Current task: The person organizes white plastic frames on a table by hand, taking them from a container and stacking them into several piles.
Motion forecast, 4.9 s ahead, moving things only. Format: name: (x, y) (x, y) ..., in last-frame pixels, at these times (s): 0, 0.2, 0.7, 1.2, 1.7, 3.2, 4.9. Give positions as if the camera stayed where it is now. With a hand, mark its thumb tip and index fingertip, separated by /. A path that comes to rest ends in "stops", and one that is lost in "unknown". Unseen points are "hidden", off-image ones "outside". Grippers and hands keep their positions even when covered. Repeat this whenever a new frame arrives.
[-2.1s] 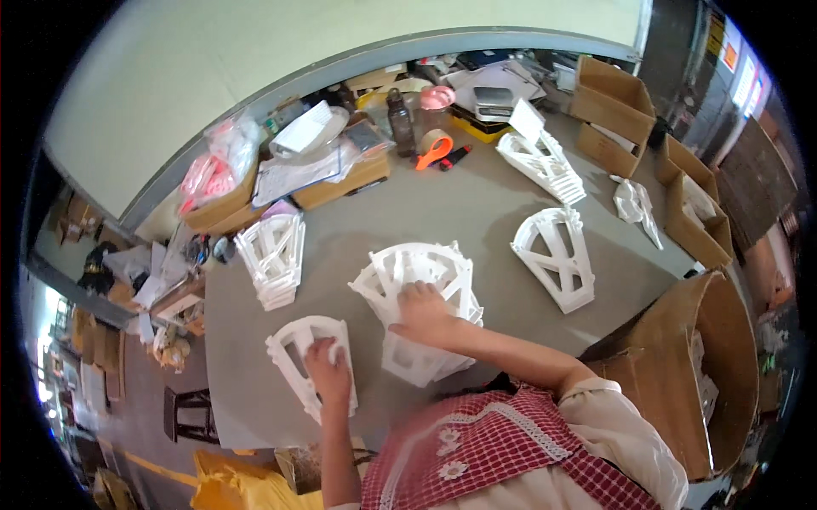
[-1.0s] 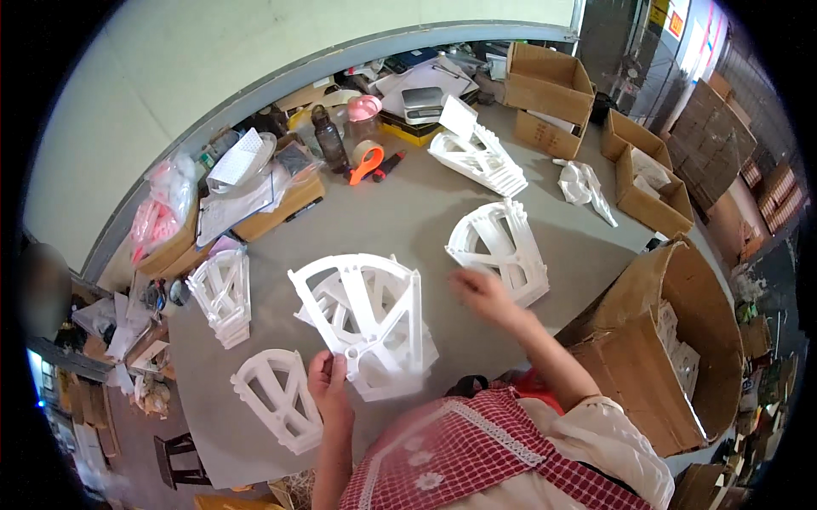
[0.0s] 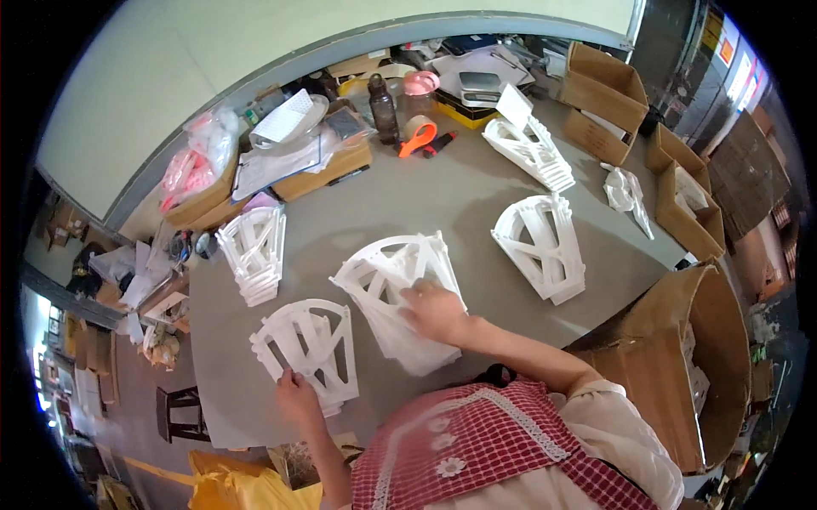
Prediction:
white fan-shaped plastic frame: (310, 348) (302, 356) (288, 362) stops
white fan-shaped plastic frame: (402, 287) (401, 290) (490, 235) (528, 243) (538, 243) (538, 243) hidden
white fan-shaped plastic frame: hidden hidden (414, 293) (414, 293) (414, 293) (434, 261) (535, 241)
white fan-shaped plastic frame: hidden hidden hidden hidden hidden (392, 304) (354, 349)
left hand: (296, 379)/(287, 372) (290, 388)/(279, 375) (280, 389)/(261, 378) (363, 336)/(354, 325) (386, 328)/(375, 333) (375, 329)/(372, 331) (330, 340)/(351, 322)
right hand: (404, 312)/(410, 302) (389, 317)/(397, 306) (525, 233)/(526, 224) (563, 248)/(565, 238) (461, 293)/(467, 294) (418, 280)/(434, 282) (484, 274)/(474, 253)

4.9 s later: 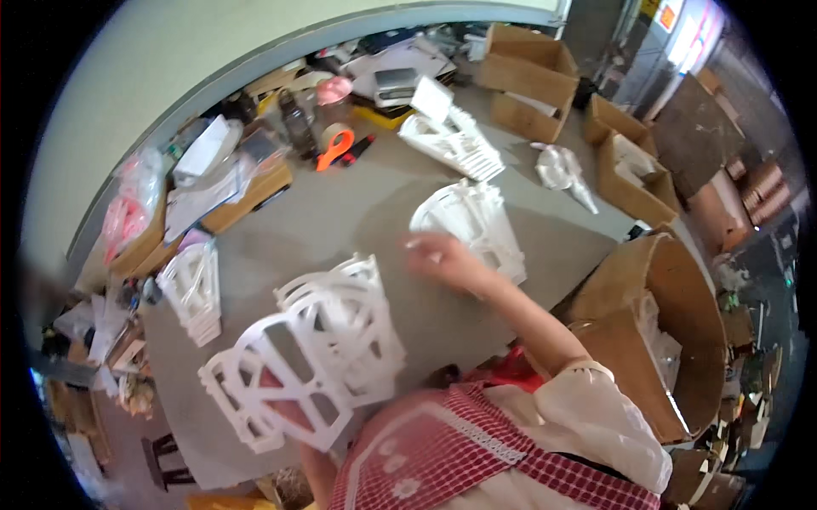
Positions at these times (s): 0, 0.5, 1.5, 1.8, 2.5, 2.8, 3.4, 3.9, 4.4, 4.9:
white wiping cloth: (560, 171) (565, 169) (385, 315) (362, 330) (397, 322) (383, 309) (398, 285) (374, 309) (387, 360) (478, 314)
white fan-shaped plastic frame: (291, 376) (293, 369) (311, 339) (330, 342) (327, 339) (316, 343) (320, 339) (317, 337) (327, 341) (313, 341)
left hand: (274, 367)/(292, 345) (306, 398)/(289, 367) (326, 385)/(321, 365) (342, 377)/(336, 359) (335, 372)/(334, 360) (328, 368)/(326, 357) (332, 374)/(333, 360) (327, 375)/(329, 362) (335, 380)/(335, 366) (314, 385)/(315, 369)
right hand: (415, 281)/(402, 260) (544, 189)/(552, 183) (379, 368)/(360, 347) (382, 332)/(373, 318) (383, 363)/(383, 357) (382, 343)/(383, 336) (392, 290)/(388, 278) (378, 298)/(364, 287) (402, 397)/(380, 396) (439, 343)/(426, 318)

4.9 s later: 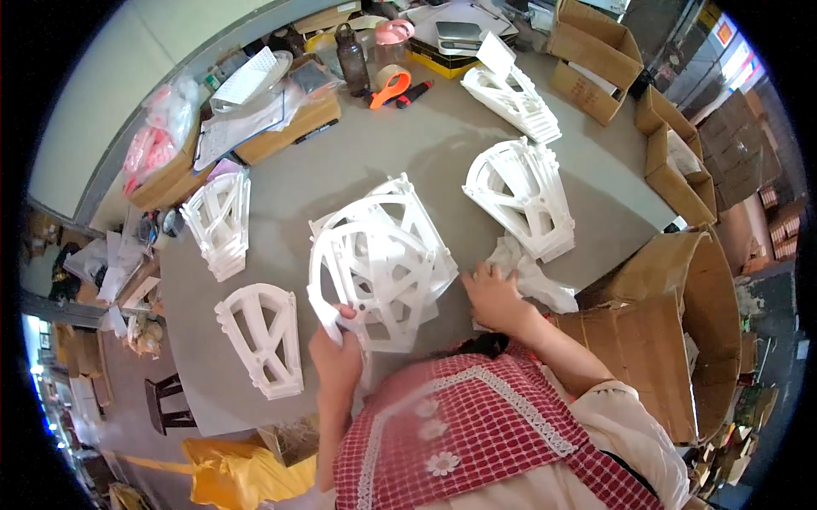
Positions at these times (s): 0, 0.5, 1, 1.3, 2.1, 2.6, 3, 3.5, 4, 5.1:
white wiping cloth: (523, 274) (416, 259) (521, 296) (526, 287) (526, 287) (526, 287) (526, 287) (526, 291) (390, 257) (525, 285)
white fan-shaped plastic frame: (351, 283) (344, 280) (374, 284) (393, 275) (362, 274) (270, 327) (265, 328) stops
white fan-shaped plastic frame: hidden hidden hidden hidden hidden (388, 248) (388, 248) (387, 252) (381, 245) (409, 221)
left hand: (345, 332)/(349, 314) (349, 333)/(352, 316) (393, 327)/(379, 308) (439, 341)/(405, 285) (325, 303)/(320, 298) (257, 358)/(254, 353) (265, 342)/(254, 324) (387, 300)/(374, 303) (389, 293)/(377, 301) (437, 306)/(437, 290)
right hand: (479, 300)/(468, 272) (381, 304)/(372, 285) (486, 282)/(482, 266) (440, 283)/(438, 258) (453, 257)/(450, 237) (470, 256)/(462, 243) (436, 247)/(447, 236) (479, 292)/(486, 261) (391, 259)/(382, 226) (445, 259)/(446, 234)

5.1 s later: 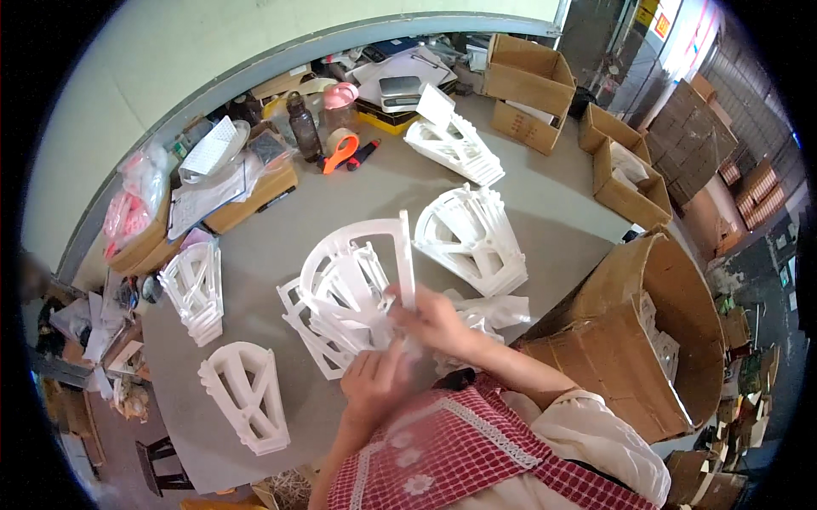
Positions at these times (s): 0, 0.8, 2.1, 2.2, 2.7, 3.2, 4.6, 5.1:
white wiping cloth: (483, 321) (483, 321) (428, 292) (419, 321) (446, 313) (445, 323) stops
white fan-shaped plastic frame: (364, 280) (464, 235) (471, 238) (471, 238) (471, 238) (471, 238) (471, 238) hidden
white fan-shaped plastic frame: hidden (364, 304) (364, 309) (365, 307) (346, 304) (350, 280) (385, 293) (466, 240)
left hand: (398, 354)/(396, 340) (351, 346)/(340, 353) (343, 347)/(340, 352) (340, 348)/(337, 352) (332, 347)/(333, 351) (343, 343)/(343, 343) (305, 365)/(300, 363) (321, 354)/(311, 339)
right hand: (401, 311)/(399, 288) (496, 229)/(492, 219) (404, 333)/(385, 310) (410, 360)/(388, 346) (439, 356)/(420, 333) (409, 298)/(407, 282) (382, 275)/(380, 282) (333, 349)/(318, 338)

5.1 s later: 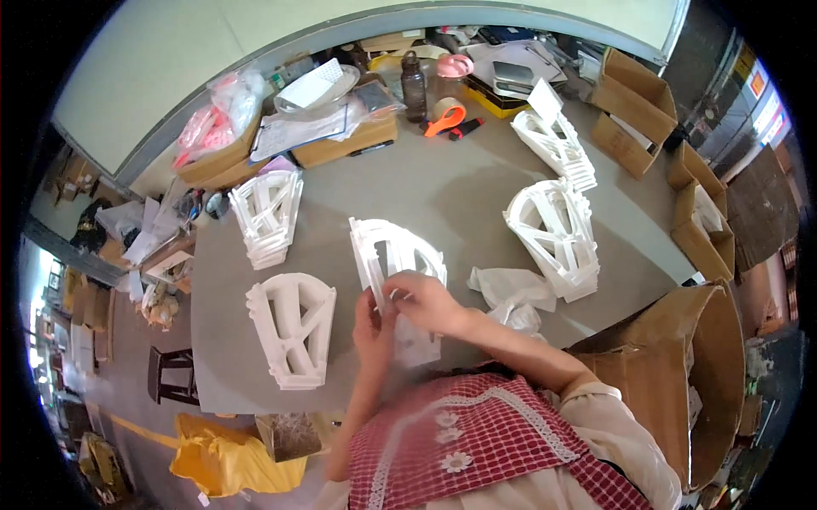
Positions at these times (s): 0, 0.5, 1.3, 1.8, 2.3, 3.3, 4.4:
white fan-shaped plastic frame: (397, 274) (360, 308) (292, 317) stops
white fan-shaped plastic frame: hidden hidden (390, 278) (373, 228) (535, 199) (555, 227) (545, 223)
left hand: (384, 306)/(377, 290) (329, 328)/(322, 309) (284, 349)/(276, 325) (279, 346)/(272, 328) (273, 347)/(266, 329) (266, 344)/(259, 333) (348, 304)/(341, 284)
right hand: (399, 304)/(387, 290) (400, 271)/(394, 249) (361, 288)/(372, 266) (409, 244)/(404, 222) (568, 208)/(557, 205) (577, 236)/(578, 231) (559, 237)/(563, 232)

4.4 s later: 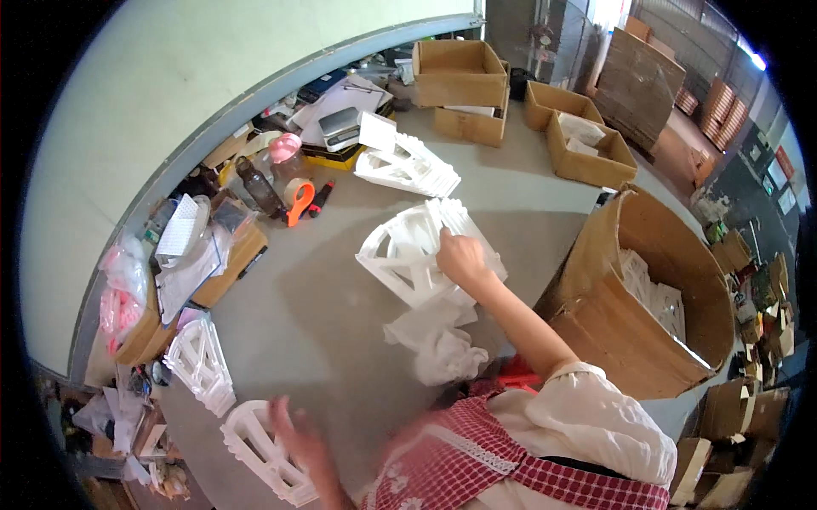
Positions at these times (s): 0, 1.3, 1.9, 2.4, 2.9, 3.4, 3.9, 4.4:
white wiping cloth: (437, 338) (415, 337) (373, 342) (362, 344) (336, 303) (340, 295) (340, 295) (334, 296)
white fan-shaped plastic frame: (268, 448) (268, 448) (268, 448) (268, 448) (268, 446) (227, 454) (187, 426) (184, 428)
white fan-shaped plastic frame: (423, 250) (458, 237) (518, 170) (508, 173) stops
stack of white plastic frames: (428, 254) (460, 240) (520, 172) (509, 175) stops
stack of white plastic frames: (269, 451) (269, 451) (269, 451) (269, 451) (270, 450) (228, 459) (191, 435) (188, 437)
left hand: (300, 411)/(285, 398) (427, 358)/(418, 322) (374, 354)/(367, 319) (366, 367)/(337, 347) (314, 455)/(276, 445) (271, 468)/(228, 455) (211, 426)/(183, 414) (215, 431)/(185, 426)
right hand: (446, 250)/(448, 243) (439, 290)/(428, 257) (507, 203)/(495, 179) (395, 381)/(363, 358) (358, 332)/(339, 308) (359, 327)/(344, 302) stops

